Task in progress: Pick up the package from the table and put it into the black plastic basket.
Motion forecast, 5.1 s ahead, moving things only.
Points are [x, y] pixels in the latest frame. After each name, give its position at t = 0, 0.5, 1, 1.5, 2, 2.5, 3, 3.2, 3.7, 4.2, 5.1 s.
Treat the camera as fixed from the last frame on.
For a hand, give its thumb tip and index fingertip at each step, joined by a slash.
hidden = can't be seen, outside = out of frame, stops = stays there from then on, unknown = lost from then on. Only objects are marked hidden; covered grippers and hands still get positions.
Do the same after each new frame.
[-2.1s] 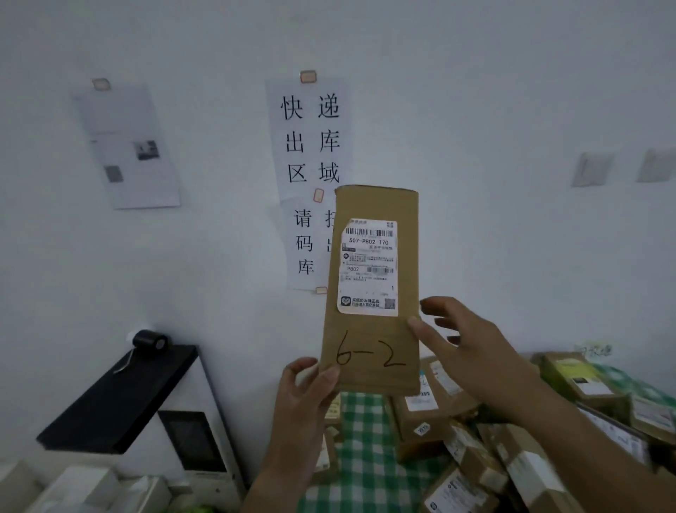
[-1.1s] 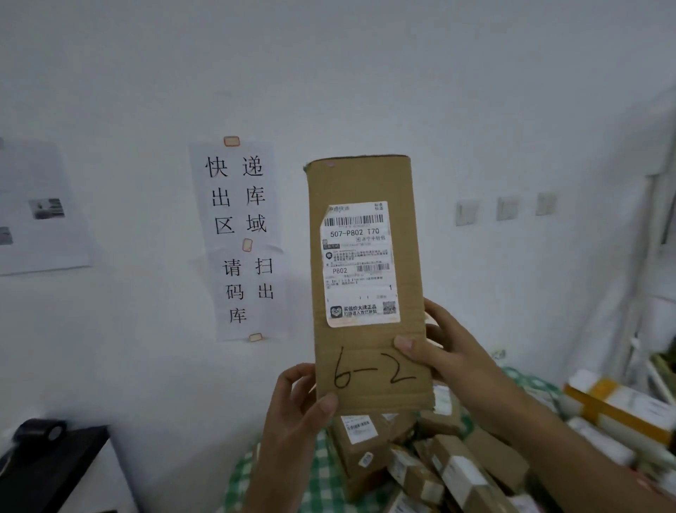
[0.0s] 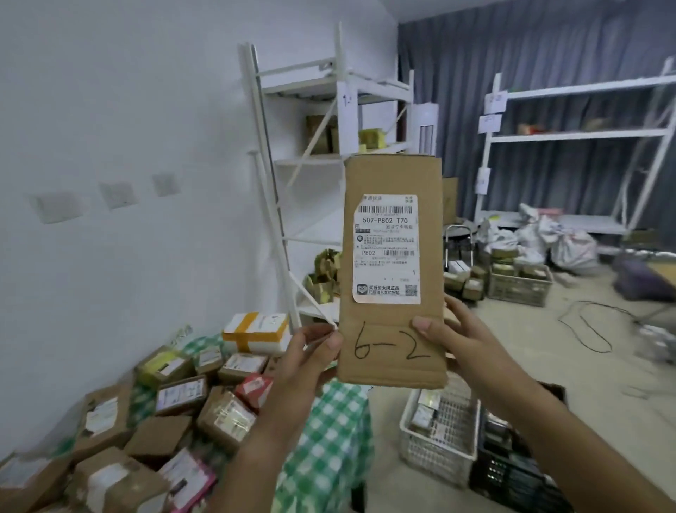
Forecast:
long cardboard box marked 6-2: [393, 271] [544, 314] [572, 296] [629, 292] [594, 289] [581, 326] [556, 405] [546, 410] [540, 438] [536, 454] [532, 464]
left hand: [346, 340]/[336, 332] [495, 351]/[484, 350] [525, 316]/[522, 327] [592, 303]/[580, 316] [562, 293]/[554, 306] [538, 342]/[529, 343] [506, 432]/[494, 421] [498, 432]/[485, 407] [496, 428]/[487, 402] stops
right hand: [416, 324]/[422, 287] [565, 353]/[573, 337] [582, 319]/[599, 320] [645, 310]/[649, 315] [603, 303]/[612, 308] [587, 337]/[592, 343] [561, 416]/[566, 422] [552, 424]/[555, 426] [546, 444]/[549, 451] [541, 459]/[543, 469] [544, 472]/[542, 474]

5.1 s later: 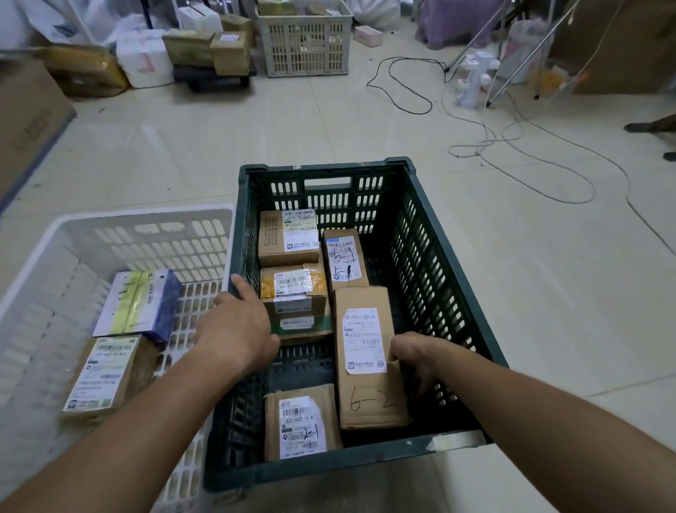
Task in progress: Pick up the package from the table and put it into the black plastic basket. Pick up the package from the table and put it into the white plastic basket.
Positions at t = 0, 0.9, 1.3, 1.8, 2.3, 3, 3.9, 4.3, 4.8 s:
right hand: [395, 362]/[392, 368] [382, 318]/[379, 286] [373, 299]/[375, 265] unknown

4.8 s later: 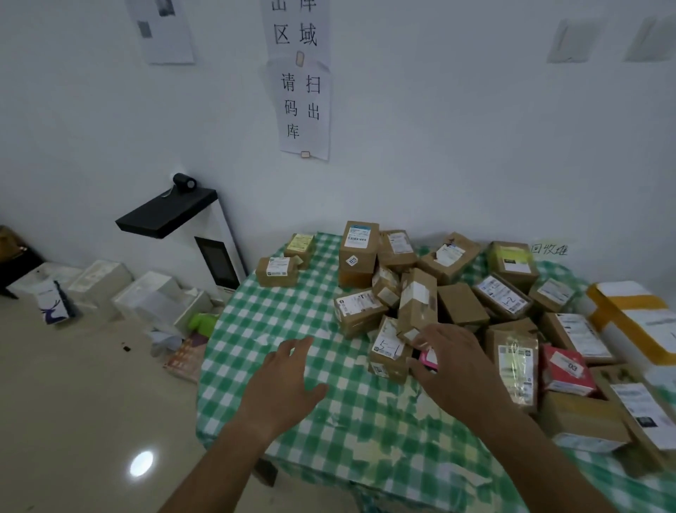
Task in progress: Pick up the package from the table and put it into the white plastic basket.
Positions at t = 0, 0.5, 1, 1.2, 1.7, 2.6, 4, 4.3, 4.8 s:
small taped cardboard box with white label: [277, 271] [277, 271] [277, 271] [277, 271] [278, 270] [319, 171] outside outside hidden
left hand: [329, 380]/[309, 330] [302, 323]/[288, 295] [260, 279]/[258, 264] [264, 273]/[266, 259] [275, 272]/[268, 260] [295, 190]/[296, 150] [644, 285]/outside [621, 267]/outside unknown
right hand: [407, 360]/[413, 341] [366, 301]/[372, 291] [298, 267]/[303, 263] [288, 260]/[296, 254] [290, 252]/[299, 248] [322, 170]/[349, 168] outside unknown

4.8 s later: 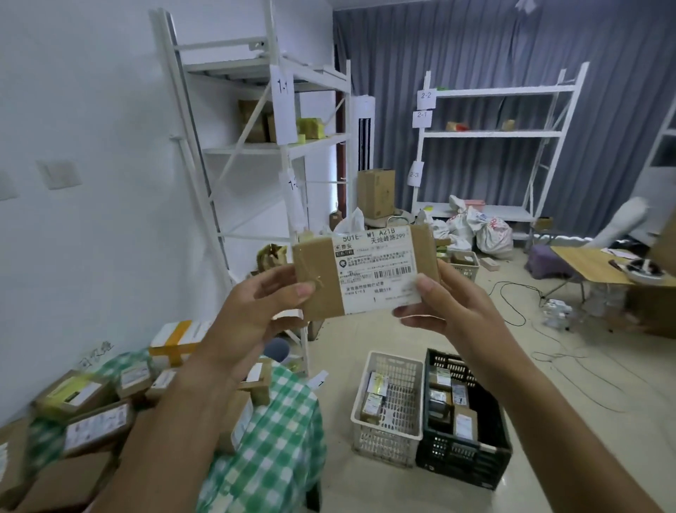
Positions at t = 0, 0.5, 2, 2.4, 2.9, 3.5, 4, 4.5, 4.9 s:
small taped cardboard box with white label: [367, 271] [575, 272] [502, 266] [468, 282] [426, 328] [403, 383] [392, 383] [394, 395] [397, 387]
left hand: [307, 288]/[315, 270] [543, 268]/[524, 272] [485, 279]/[480, 250] [456, 285]/[451, 286] [425, 339]/[413, 325] [405, 392]/[393, 380] [395, 388]/[382, 382] [397, 402]/[384, 394] [402, 396]/[387, 388]
right hand: [419, 280]/[402, 255] [650, 287]/[607, 282] [531, 258]/[517, 266] [483, 277]/[478, 280] [437, 323]/[437, 330] [413, 379]/[415, 378] [419, 398]/[415, 388] stops

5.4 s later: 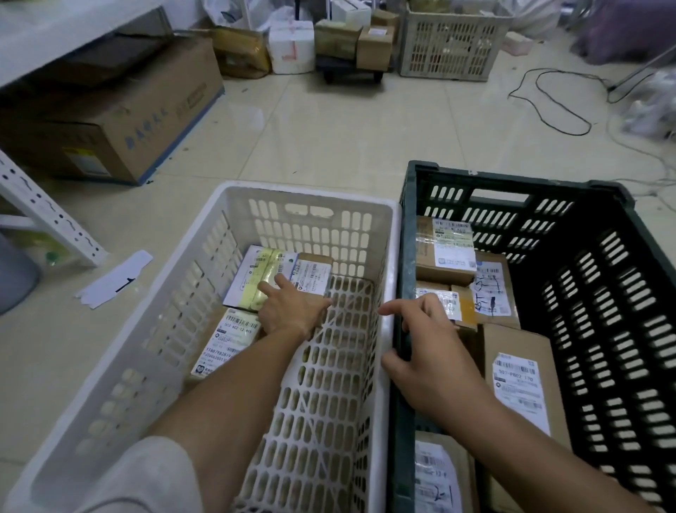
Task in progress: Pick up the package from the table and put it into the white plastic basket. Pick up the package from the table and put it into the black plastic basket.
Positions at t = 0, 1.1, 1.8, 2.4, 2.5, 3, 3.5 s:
left hand: [334, 300]/[277, 281] [212, 268]/[196, 269] unknown
right hand: [379, 342]/[375, 305] [325, 336]/[356, 285] unknown

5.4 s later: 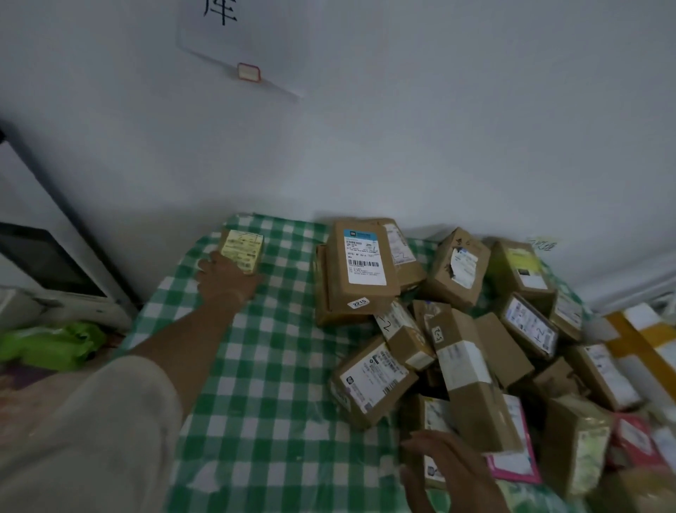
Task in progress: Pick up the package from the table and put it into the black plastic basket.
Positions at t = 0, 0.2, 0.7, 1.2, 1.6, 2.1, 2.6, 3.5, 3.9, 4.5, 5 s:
small cardboard box with yellow label marked 1-3: [241, 254] [256, 248] [622, 483] hidden hidden hidden hidden hidden hidden hidden hidden
left hand: [265, 275]/[211, 256] [277, 280]/[230, 251] outside/[559, 413] unknown
right hand: outside/[402, 492] [410, 484]/[412, 452] outside unknown

